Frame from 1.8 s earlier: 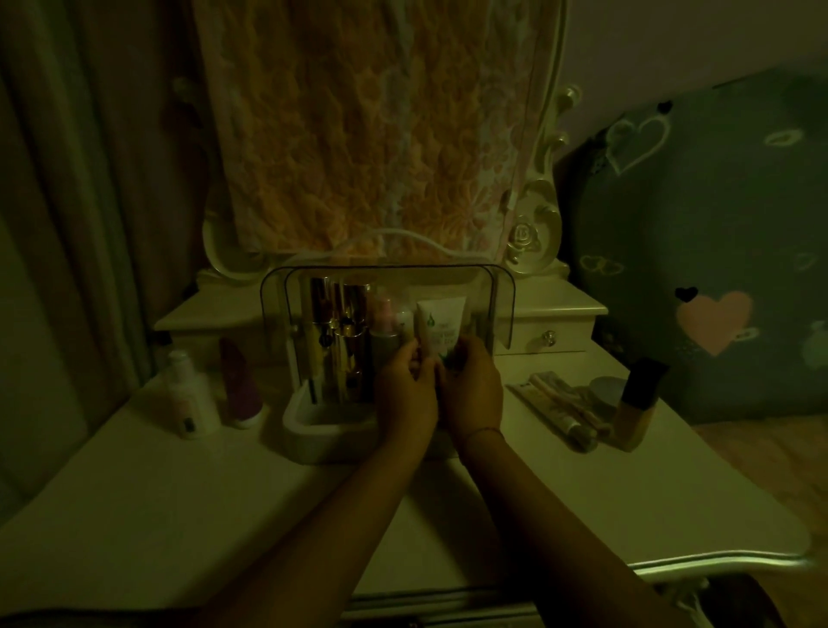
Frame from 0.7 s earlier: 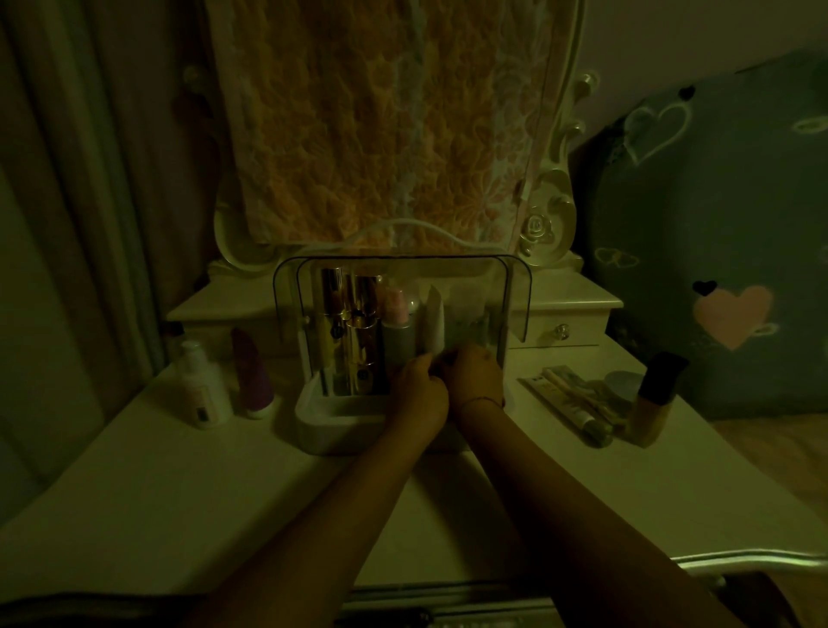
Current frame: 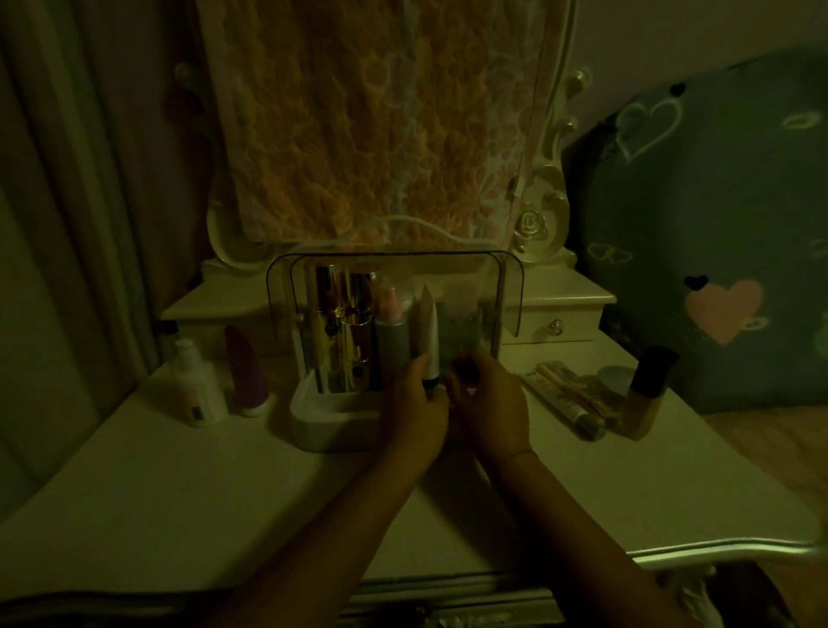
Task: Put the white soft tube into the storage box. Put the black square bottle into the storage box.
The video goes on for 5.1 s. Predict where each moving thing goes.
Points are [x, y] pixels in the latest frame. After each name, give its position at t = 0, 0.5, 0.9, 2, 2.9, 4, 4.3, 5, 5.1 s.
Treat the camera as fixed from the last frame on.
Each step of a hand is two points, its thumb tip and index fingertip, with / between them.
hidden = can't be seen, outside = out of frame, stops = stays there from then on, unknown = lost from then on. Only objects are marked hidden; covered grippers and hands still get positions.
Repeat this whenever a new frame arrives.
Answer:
square foundation bottle with black cap: [647, 392] [647, 392] [640, 392] [480, 347] [460, 354] stops
left hand: [440, 380]/[432, 346] [604, 422]/[600, 378] [644, 414]/[619, 372] [468, 355]/[467, 322] [445, 353]/[440, 334] [451, 405]/[455, 392] [455, 407]/[456, 396] [454, 408]/[455, 392] [442, 407]/[441, 381]
right hand: [447, 368]/[453, 357] [637, 398]/[686, 367] [633, 416]/[638, 381] [465, 365]/[478, 330] [460, 354]/[464, 352] [453, 406]/[459, 401] [459, 419]/[457, 398] [460, 432]/[460, 400] [452, 423]/[452, 387]

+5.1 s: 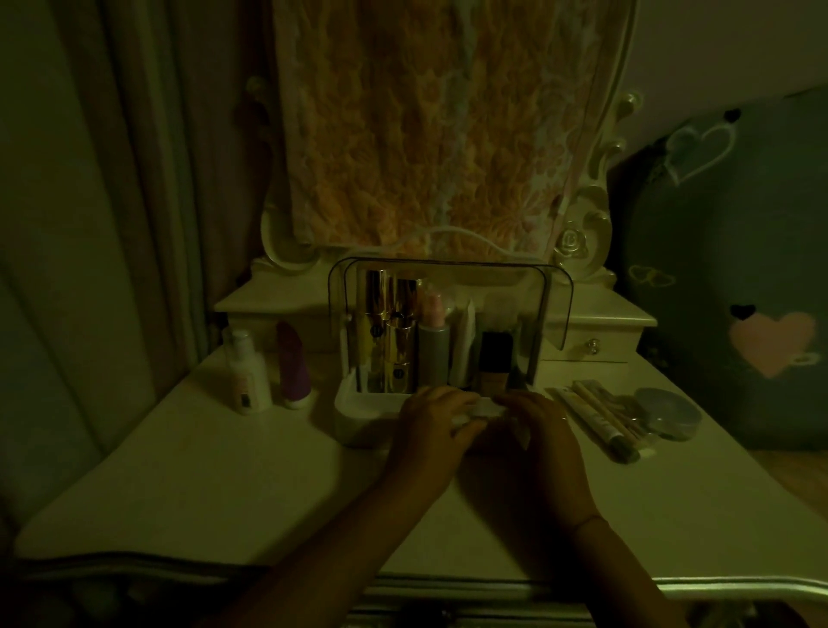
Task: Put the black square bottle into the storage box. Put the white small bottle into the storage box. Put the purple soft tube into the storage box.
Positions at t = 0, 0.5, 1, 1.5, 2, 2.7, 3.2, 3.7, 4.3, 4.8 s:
small white pump bottle: [250, 374] [250, 374] [251, 368] [257, 379] [304, 418] [348, 429] [367, 364] [367, 364] [365, 377] [364, 372]
left hand: [481, 414]/[480, 389] [271, 374]/[248, 350] [272, 383]/[250, 362] [269, 397]/[250, 375] [306, 443]/[301, 407] [340, 459]/[340, 421] [363, 390]/[360, 355] [360, 383]/[357, 360] [356, 400]/[352, 368] [303, 384]/[297, 370]
right hand: [490, 431]/[492, 395] [293, 393]/[312, 352] [272, 388]/[290, 353] [273, 394]/[289, 361] [309, 453]/[312, 416] [347, 465]/[351, 429] [357, 400]/[372, 373] [355, 392]/[375, 369] [354, 401]/[381, 379] [333, 392]/[344, 377]

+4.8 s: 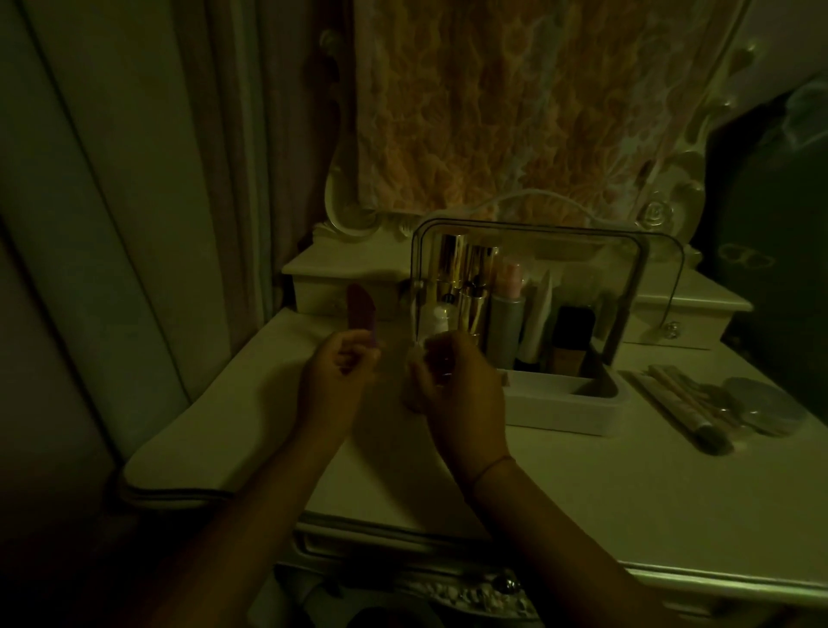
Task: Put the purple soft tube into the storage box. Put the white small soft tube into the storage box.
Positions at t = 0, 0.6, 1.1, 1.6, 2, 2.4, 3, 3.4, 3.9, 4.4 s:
purple soft tube: [361, 315] [364, 328] [401, 374] [513, 326] [496, 338] [490, 342] stops
small white BB cream tube: [681, 412] [681, 412] [681, 412] [681, 412] [681, 412] [681, 412] [681, 412] [672, 411] stops
left hand: [375, 347]/[371, 334] [359, 342]/[357, 319] [392, 405]/[389, 379] [498, 354]/[489, 326] [474, 368]/[472, 330] [470, 376]/[466, 339] [477, 380]/[474, 345] [568, 389]/[587, 367] [665, 437]/[655, 408] [697, 441]/[690, 428]
right hand: [411, 356]/[422, 343] [354, 357]/[360, 334] [399, 403]/[398, 382] [516, 354]/[510, 332] [498, 361]/[494, 339] [495, 361]/[491, 340] [509, 363]/[513, 338] [646, 379]/[649, 356] [690, 423]/[692, 417] [675, 467]/[678, 440]

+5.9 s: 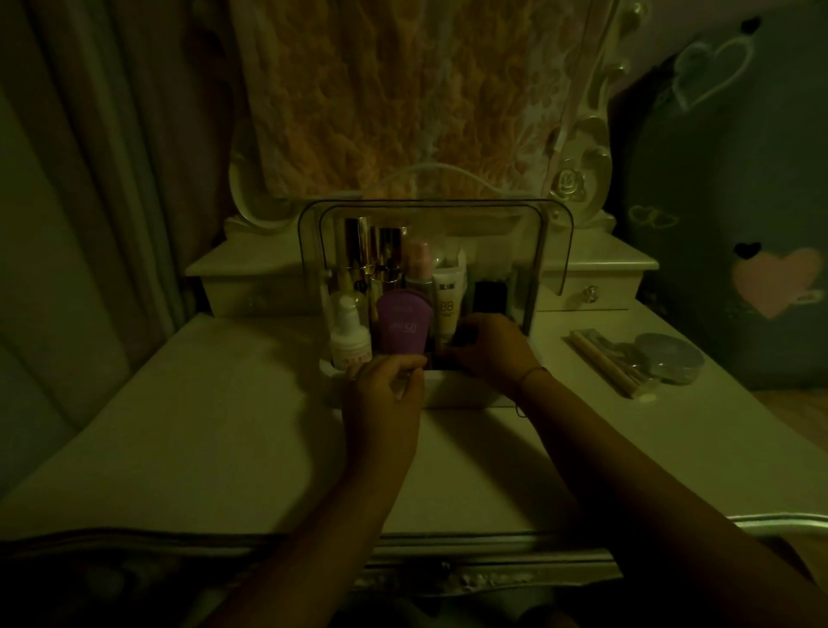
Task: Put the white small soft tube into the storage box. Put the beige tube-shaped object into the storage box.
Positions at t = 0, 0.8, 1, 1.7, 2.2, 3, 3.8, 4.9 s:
slim beige cosmetic stick: [609, 364] [609, 364] [609, 364] [609, 364] [609, 364] [596, 336] [463, 315] [444, 331]
left hand: [419, 368]/[425, 357] [414, 380]/[421, 358] [415, 379]/[421, 359] [420, 379]/[422, 360] [468, 386]/[470, 363] [459, 389]/[461, 366] [433, 377]/[434, 362] [437, 372]/[431, 347]
right hand: [439, 344]/[445, 331] [441, 340]/[444, 327] [441, 341]/[445, 330] [443, 339]/[451, 323] [583, 343]/[589, 325] [599, 365]/[597, 359] [453, 341]/[454, 342] [444, 358]/[446, 352]

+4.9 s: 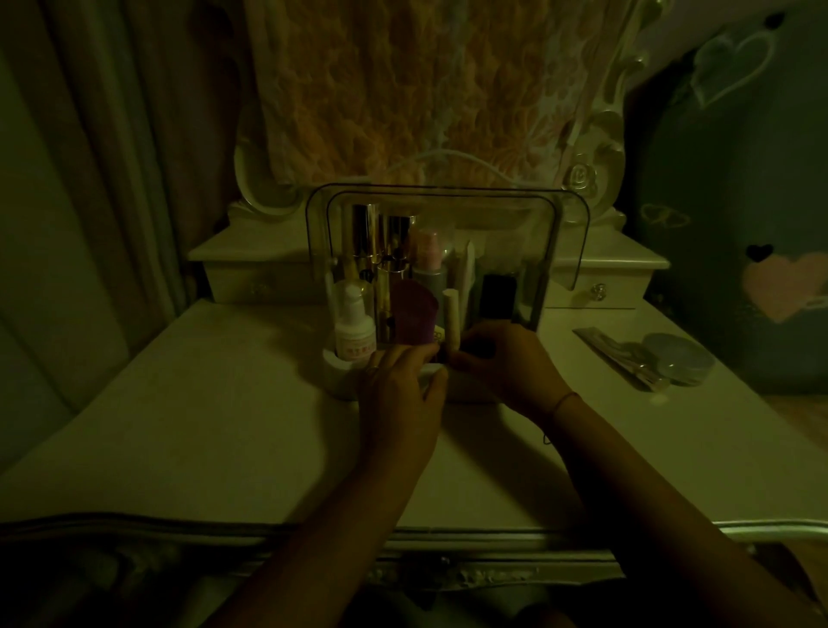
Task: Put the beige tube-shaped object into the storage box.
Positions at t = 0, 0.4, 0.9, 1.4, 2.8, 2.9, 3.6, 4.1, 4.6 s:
left hand: [443, 365]/[437, 340] [452, 342]/[441, 350] [451, 339]/[444, 347] [454, 340]/[445, 349] [448, 342]/[440, 349] [448, 340]/[440, 348] [451, 342]/[443, 348] [446, 345]/[441, 343] [414, 334]/[417, 332]
right hand: [450, 352]/[452, 345] [452, 347]/[442, 339] [453, 336]/[459, 337] [459, 333]/[462, 328] [454, 281]/[458, 284] [450, 293]/[456, 294] [462, 304]/[465, 303] [445, 328]/[449, 327] [443, 331]/[450, 335]

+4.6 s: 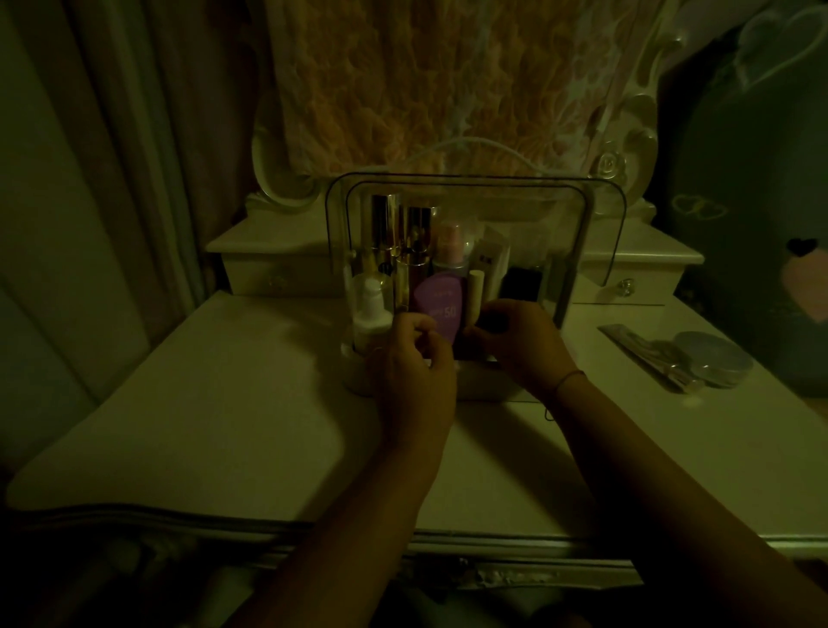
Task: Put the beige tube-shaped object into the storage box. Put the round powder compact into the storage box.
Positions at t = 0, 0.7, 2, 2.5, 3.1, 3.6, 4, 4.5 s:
slim beige cosmetic stick: [472, 304] [475, 307] [492, 309] stops
round powder compact: [713, 359] [713, 359] [720, 369] [653, 422] [586, 419] [549, 327] stops
left hand: [434, 329]/[438, 328] [433, 330]/[437, 330] [513, 364]/[508, 365] [525, 381]/[519, 377] [540, 396]/[540, 376] [514, 331]/[496, 293] [506, 342]/[499, 306] [507, 363]/[504, 318]
right hand: [463, 327]/[471, 331] [465, 330]/[470, 321] [691, 377]/[712, 341] [625, 435]/[645, 372] [552, 442]/[579, 361] [521, 357]/[557, 282] [553, 316]/[555, 281] [561, 307]/[554, 284]

